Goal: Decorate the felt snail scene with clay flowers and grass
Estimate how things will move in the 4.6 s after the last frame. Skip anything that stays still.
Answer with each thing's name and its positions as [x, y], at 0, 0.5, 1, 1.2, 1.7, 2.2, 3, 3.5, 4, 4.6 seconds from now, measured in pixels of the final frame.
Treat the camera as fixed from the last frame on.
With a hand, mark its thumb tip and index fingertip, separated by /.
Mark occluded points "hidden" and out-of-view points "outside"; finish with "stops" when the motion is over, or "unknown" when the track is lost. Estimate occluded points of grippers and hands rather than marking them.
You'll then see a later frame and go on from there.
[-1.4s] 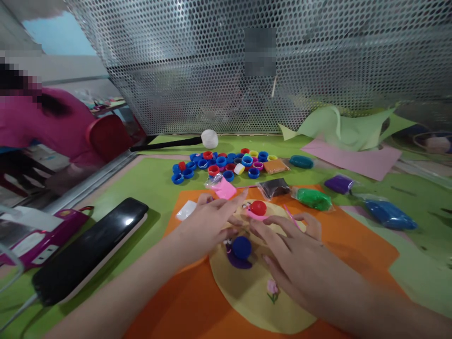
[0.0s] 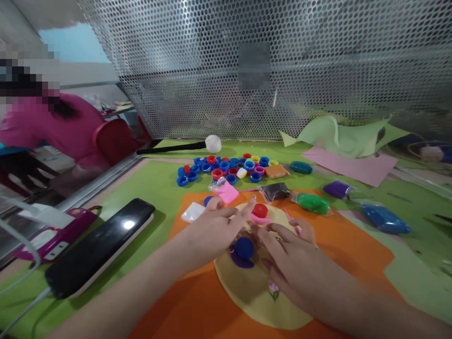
bag of green clay: [312, 202] [312, 202] [307, 200] [309, 201] [295, 218] [282, 249] [277, 254] [279, 253] [287, 255] [286, 258]
left hand: [232, 226]/[255, 201] [214, 196]/[222, 173] [228, 215]/[247, 199] [229, 210]/[244, 195] [246, 226]/[260, 213] [261, 240]/[258, 195] [253, 234]/[245, 183] [249, 233]/[244, 179] [256, 233]/[259, 200] [255, 238]/[251, 180]
right hand: [271, 257]/[254, 234] [282, 245]/[261, 226] [321, 202]/[310, 191] [317, 201]/[315, 198] [296, 221]/[292, 202] [288, 245]/[277, 229] [286, 252]/[275, 238] [286, 249]/[276, 235] [290, 250]/[281, 234] [297, 251]/[277, 240]

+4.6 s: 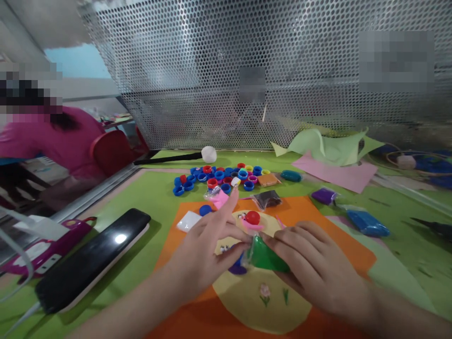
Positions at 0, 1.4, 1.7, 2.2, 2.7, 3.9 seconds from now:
bag of green clay: [267, 255] [303, 213] stops
left hand: [246, 243]/[239, 188] [247, 244]/[251, 231] [250, 244]/[252, 243] [264, 263]/[277, 266] [282, 326]/[303, 284] [262, 300]/[295, 270]
right hand: [283, 253]/[265, 244] [307, 211]/[311, 208] [274, 235]/[272, 211] [265, 261]/[291, 276] [262, 282]/[286, 272] [273, 271]/[296, 270]

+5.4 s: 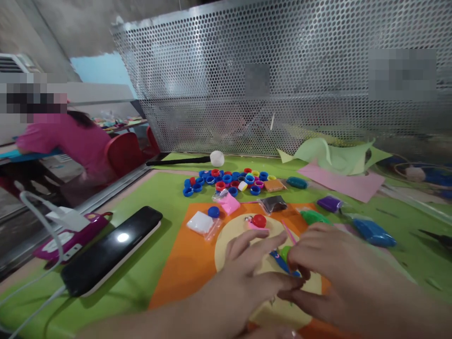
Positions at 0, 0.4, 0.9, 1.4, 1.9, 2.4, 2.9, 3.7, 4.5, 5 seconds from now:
small green clay piece: hidden [297, 272] hidden hidden hidden hidden [286, 291] hidden [286, 272] [256, 232]
left hand: outside/[308, 294] [258, 258]/[299, 276] outside/[312, 310] [287, 286]/[322, 294] [285, 283]/[299, 280] [287, 297]/[292, 289] [283, 283]/[283, 282] [288, 292]/[278, 284] [274, 258]/[292, 283] [233, 225]/[247, 234]
right hand: [290, 282]/[304, 289] [290, 278]/[310, 278] [288, 295]/[301, 301] [282, 282]/[305, 295] [290, 278]/[304, 295] [284, 288]/[299, 304] [281, 282]/[299, 299] [279, 281]/[275, 280] [283, 257]/[285, 269] [257, 227]/[254, 232]

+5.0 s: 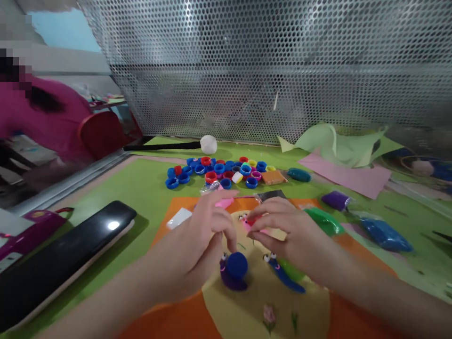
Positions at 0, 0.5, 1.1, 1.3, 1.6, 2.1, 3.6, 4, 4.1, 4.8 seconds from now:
small green clay piece: [253, 239] [246, 245] [245, 245] [243, 245] [243, 244] [242, 240] [242, 240] [239, 234] [242, 240] [241, 238]
left hand: [223, 234]/[242, 248] [220, 237]/[248, 216] [220, 239]/[240, 189] unknown
right hand: [254, 232]/[250, 239] [244, 237]/[244, 243] [247, 236]/[243, 243] [247, 235]/[244, 242] [244, 236]/[242, 242] [250, 233]/[243, 240] [248, 235]/[245, 243] unknown

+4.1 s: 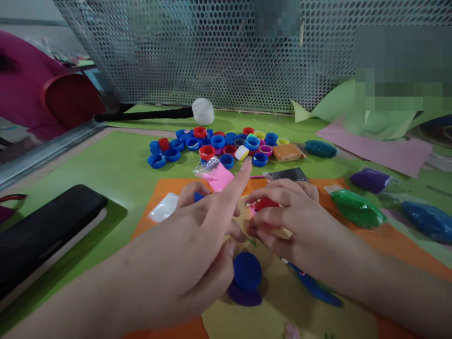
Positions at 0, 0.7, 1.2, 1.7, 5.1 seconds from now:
left hand: [226, 240]/[262, 163] [223, 244]/[259, 167] [229, 249]/[259, 180] [235, 280]/[271, 189] [231, 267]/[268, 188]
right hand: [259, 225]/[250, 235] [272, 232]/[255, 240] [276, 247]/[263, 249] [301, 229]/[277, 216] [282, 293]/[251, 237]

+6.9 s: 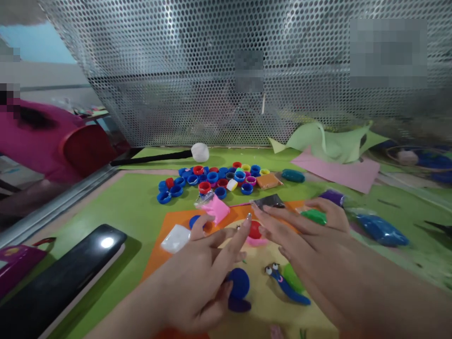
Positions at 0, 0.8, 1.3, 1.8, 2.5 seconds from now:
left hand: [224, 281]/[252, 225] [218, 264]/[250, 227] [227, 269]/[258, 231] [224, 248]/[219, 198] [238, 281]/[248, 221]
right hand: [301, 262]/[257, 223] [449, 243]/[378, 195] [432, 233]/[380, 215] [431, 232]/[377, 211] [416, 234]/[369, 216]

